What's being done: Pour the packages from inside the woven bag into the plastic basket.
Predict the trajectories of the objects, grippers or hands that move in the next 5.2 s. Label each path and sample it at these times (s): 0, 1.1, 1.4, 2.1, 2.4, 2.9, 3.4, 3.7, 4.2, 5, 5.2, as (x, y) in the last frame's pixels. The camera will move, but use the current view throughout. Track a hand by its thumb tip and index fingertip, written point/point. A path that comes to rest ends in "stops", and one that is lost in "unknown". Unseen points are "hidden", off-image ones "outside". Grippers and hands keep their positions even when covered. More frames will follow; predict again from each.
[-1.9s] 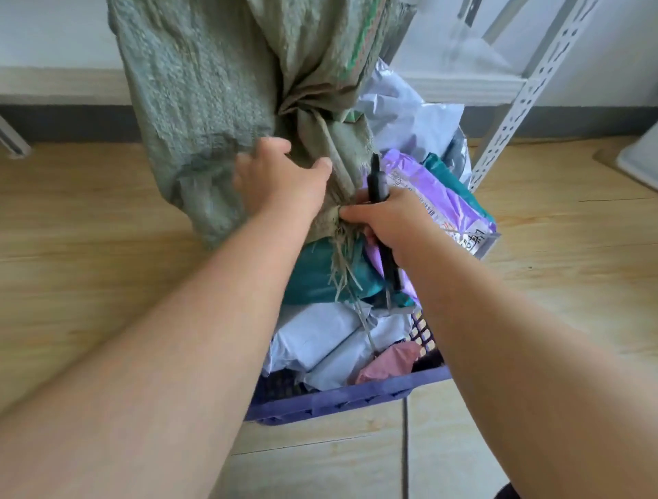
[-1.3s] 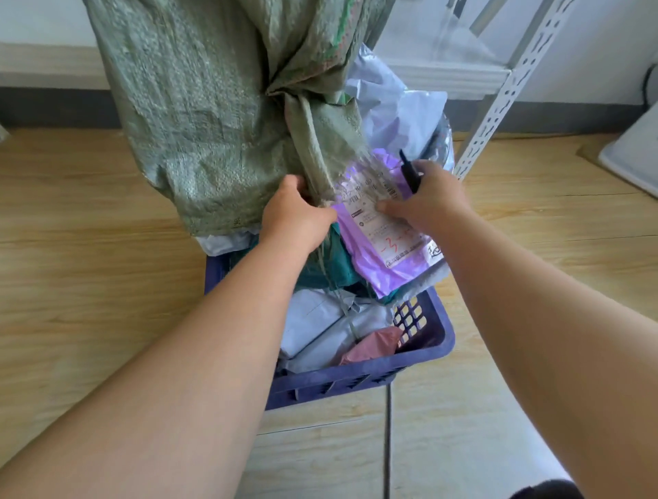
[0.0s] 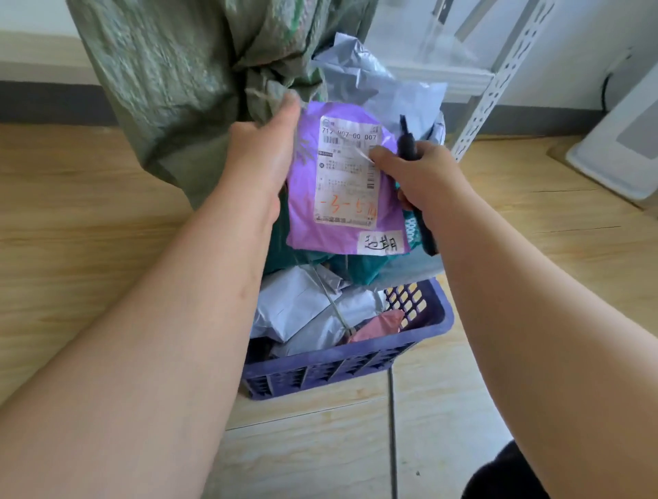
green woven bag: (206, 77) (226, 106) (220, 104) (228, 113) (230, 107) (229, 96) (242, 91) (235, 96) (237, 107) (229, 119) (232, 107)
black utility knife: (413, 180) (419, 243) (368, 277) (379, 239) (342, 248) (414, 215) (434, 194) (452, 196) (427, 191) (413, 204) (435, 206)
purple package: (347, 180) (380, 225) (331, 260) (357, 328) stops
teal package: (293, 247) (293, 247) (293, 247) (315, 246) (291, 248) stops
teal package: (370, 262) (370, 262) (370, 262) (370, 262) (370, 262) (370, 262) (370, 262) (370, 262) (411, 190) (396, 181) (443, 181)
left hand: (304, 84)/(295, 117) (347, 97)/(333, 121) (336, 144)/(322, 138) (309, 148)/(300, 142) (330, 140)/(339, 141) (329, 182)/(298, 168) (404, 232)/(401, 243) (360, 214)/(375, 235) (338, 255)/(363, 245) (390, 196)/(404, 213) (415, 181)/(426, 200)
right hand: (368, 150)/(382, 166) (391, 244)/(424, 236) (362, 283)/(362, 263) (334, 228)/(352, 210) (309, 212)/(308, 217) (390, 168)/(392, 191) (389, 158)/(400, 186) (419, 166)/(417, 180) (398, 200)/(449, 167) (378, 182)/(384, 181) (406, 193)/(407, 195)

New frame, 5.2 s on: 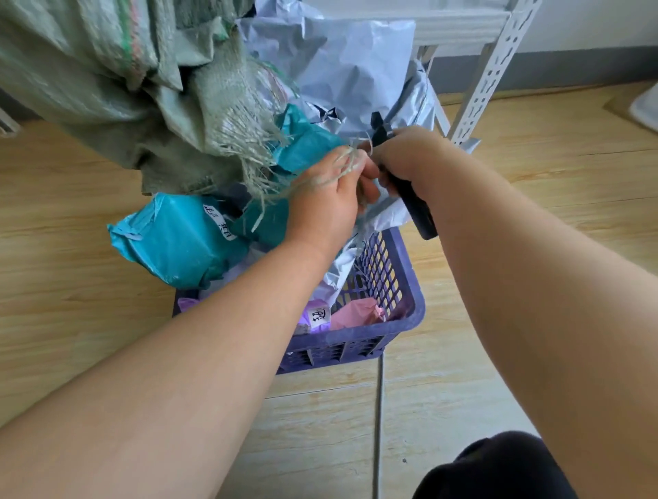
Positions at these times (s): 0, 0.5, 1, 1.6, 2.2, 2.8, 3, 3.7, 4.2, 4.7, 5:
green woven bag: (139, 87) (151, 61) (154, 68) (172, 70) (157, 72) (153, 64) (158, 63) (151, 127) (99, 89) (56, 45) (52, 54)
black utility knife: (404, 183) (429, 214) (418, 226) (473, 208) (470, 200) (454, 148) (439, 134) (400, 241) (343, 253) (334, 182) (292, 197)
purple plastic basket: (308, 283) (308, 283) (308, 283) (308, 283) (308, 283) (308, 283) (308, 283) (277, 301) (221, 263) (186, 245) (163, 272)
flat gray package: (389, 206) (407, 191) (379, 203) (406, 213) (405, 215) (367, 243) (369, 254) (36, 322) stops
left hand: (362, 156)/(376, 178) (398, 129)/(409, 157) (407, 110)/(417, 135) (361, 222)/(377, 206) (413, 287)/(364, 272) (356, 289)/(357, 280) (367, 311)/(362, 306) (350, 350)/(366, 294) (199, 307)/(216, 277) (208, 307)/(218, 251) (125, 342)/(116, 317)
right hand: (371, 170)/(370, 171) (409, 169)/(422, 177) (395, 176)/(393, 193) (453, 165)/(450, 166) (443, 158)/(442, 164) (438, 98)/(431, 103) (415, 83)/(413, 87) (375, 227)/(381, 228) (290, 227)/(312, 231) (296, 141)/(304, 153) (254, 166)/(260, 175)

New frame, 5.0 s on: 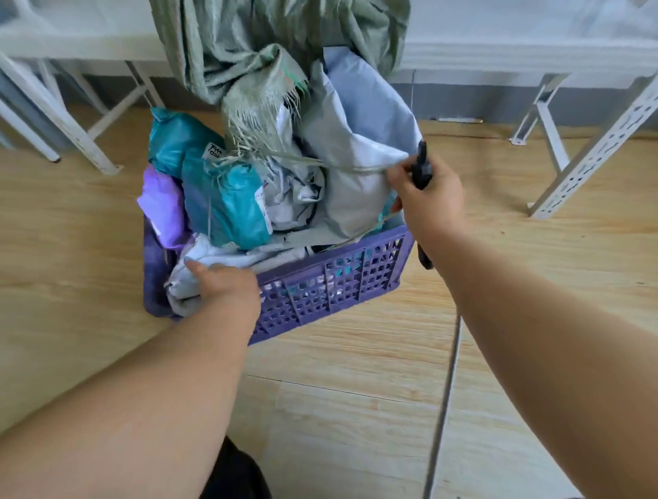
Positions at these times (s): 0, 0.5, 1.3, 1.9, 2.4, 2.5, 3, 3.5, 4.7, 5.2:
green woven bag: (272, 57) (280, 18) outside (317, 13) (326, 0) outside outside (329, 65) (335, 115) (346, 118)
black utility knife: (423, 201) (399, 191) (328, 209) (367, 208) (374, 211) (368, 212) (334, 140) (383, 173) (347, 264) (364, 267)
purple plastic basket: (283, 247) (270, 255) stops
flat gray package: (272, 255) (272, 255) (272, 255) (272, 255) (272, 255) (272, 255) (272, 255) (272, 255) (254, 272) (276, 281)
large pale gray package: (360, 139) (360, 139) (297, 176) (310, 186) (310, 186) (310, 186) (310, 186) (310, 177) (305, 179) (305, 179)
left hand: (239, 299)/(234, 277) (266, 147)/(275, 136) (355, 57)/(321, 28) (314, 52)/(282, 92) (273, 77)/(299, 103) (278, 68)/(298, 84) (282, 58)/(304, 53) (289, 193)/(287, 197) (288, 257)/(280, 258) (263, 298)/(275, 255)
right hand: (394, 167)/(400, 175) (364, 157)/(371, 169) (298, 156)/(294, 174) (347, 147)/(344, 165) (345, 145)/(348, 173) (340, 151)/(337, 169) (292, 100)/(299, 109) (346, 147)/(344, 155) (320, 232)/(319, 241) (339, 243)/(342, 253)

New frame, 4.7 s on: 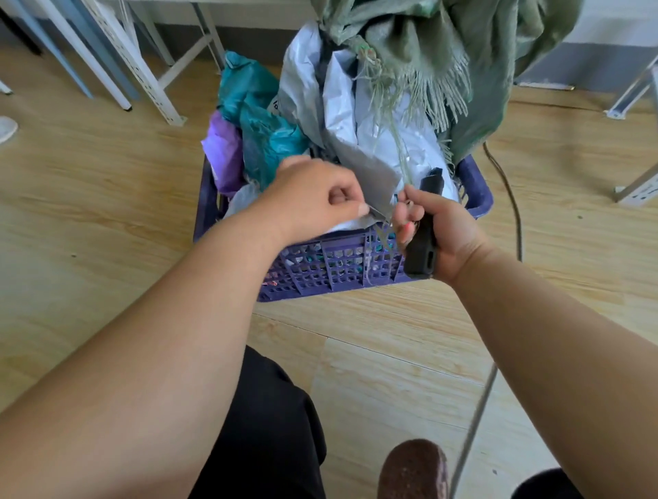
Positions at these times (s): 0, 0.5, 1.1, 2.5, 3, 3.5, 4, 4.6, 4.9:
green woven bag: (442, 57) (446, 64) (454, 61) (473, 10) (477, 23) (485, 15) (476, 13) (506, 14) (545, 7)
black utility knife: (426, 224) (437, 232) (470, 248) (560, 180) (604, 176) outside (515, 196) (574, 181) (615, 157)
flat gray package: (334, 221) (353, 234) (319, 187) (321, 147) (246, 213) stops
large pale gray package: (375, 134) (375, 134) (375, 134) (375, 134) (370, 133) (435, 107) (435, 107) (378, 111) (370, 117)
left hand: (370, 210)/(361, 211) (338, 249)/(351, 210) (311, 138)/(290, 141) (332, 205)/(346, 155) (361, 212)/(391, 194) (500, 241)/(516, 193) (516, 106)/(523, 134) (393, 199)/(456, 148) (386, 204)/(414, 164)
right hand: (400, 189)/(400, 198) (414, 205)/(415, 215) (449, 220)/(455, 231) (536, 168)/(520, 170) (594, 151)/(599, 154) (633, 120)/(640, 124) (505, 157)/(484, 172) (559, 150)/(556, 162) (602, 127)/(600, 139)

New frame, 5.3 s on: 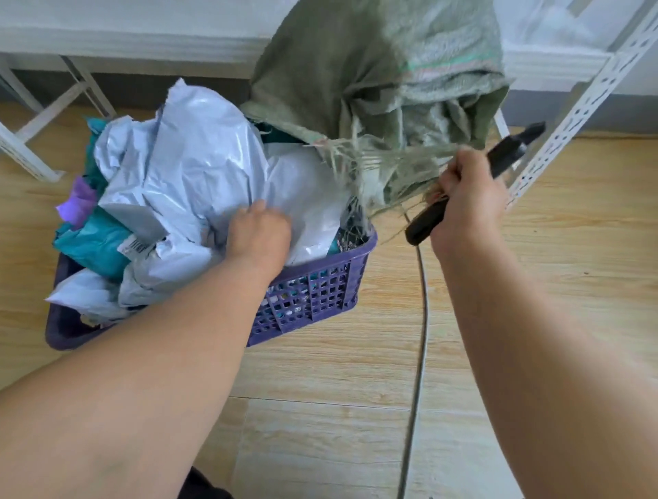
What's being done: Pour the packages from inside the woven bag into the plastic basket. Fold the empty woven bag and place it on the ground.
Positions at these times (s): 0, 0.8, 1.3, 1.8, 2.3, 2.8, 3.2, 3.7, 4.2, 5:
green woven bag: (391, 87) (374, 167) (386, 176) (372, 172) (399, 182) (414, 191) (401, 199) (387, 209) (384, 206) (388, 200)
black utility knife: (473, 185) (528, 181) (513, 178) (365, 234) (450, 211) (499, 211) (397, 194) (312, 217) (367, 225) (431, 221)
large pale gray package: (206, 175) (146, 198) (138, 200) stops
left hand: (272, 233)/(283, 222) (253, 269)/(264, 254) (328, 239)/(334, 223) (320, 215)/(316, 188) (246, 270)/(281, 233) (356, 254)/(360, 198) (340, 220)/(342, 226) (265, 241)/(287, 205) (254, 237)/(281, 210) (344, 243)/(347, 216)
right hand: (455, 155)/(459, 169) (521, 151)/(525, 165) (503, 141)/(495, 158) (347, 220)/(347, 214) (452, 196)/(462, 194) (496, 197)/(505, 195) (375, 215)/(391, 182) (313, 244)/(321, 209) (351, 199)/(356, 206) (429, 176)/(429, 190)

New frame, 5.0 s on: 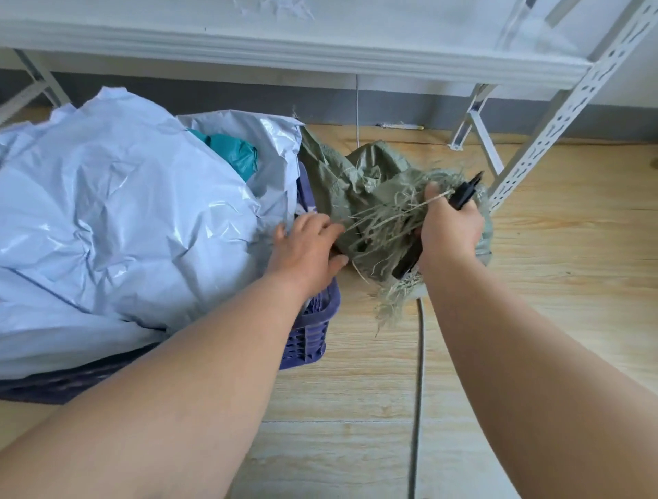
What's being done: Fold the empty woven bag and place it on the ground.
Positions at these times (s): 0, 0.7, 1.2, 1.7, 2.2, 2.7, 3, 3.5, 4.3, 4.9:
green woven bag: (391, 206) (398, 219) (398, 214) (406, 218) (410, 193) (529, 44) hidden hidden hidden hidden
black utility knife: (437, 226) (408, 245) (455, 228) (439, 244) (469, 235) outside hidden hidden hidden hidden
left hand: (344, 252)/(345, 223) (290, 211)/(304, 219) (284, 259)/(284, 235) (418, 267)/(403, 185) (403, 203)/(395, 185) (541, 43)/(477, 33) unknown
right hand: (434, 180)/(435, 195) (398, 201)/(402, 209) (455, 190)/(455, 196) (411, 199)/(416, 211) (427, 198)/(448, 206) (646, 27)/(638, 86) unknown

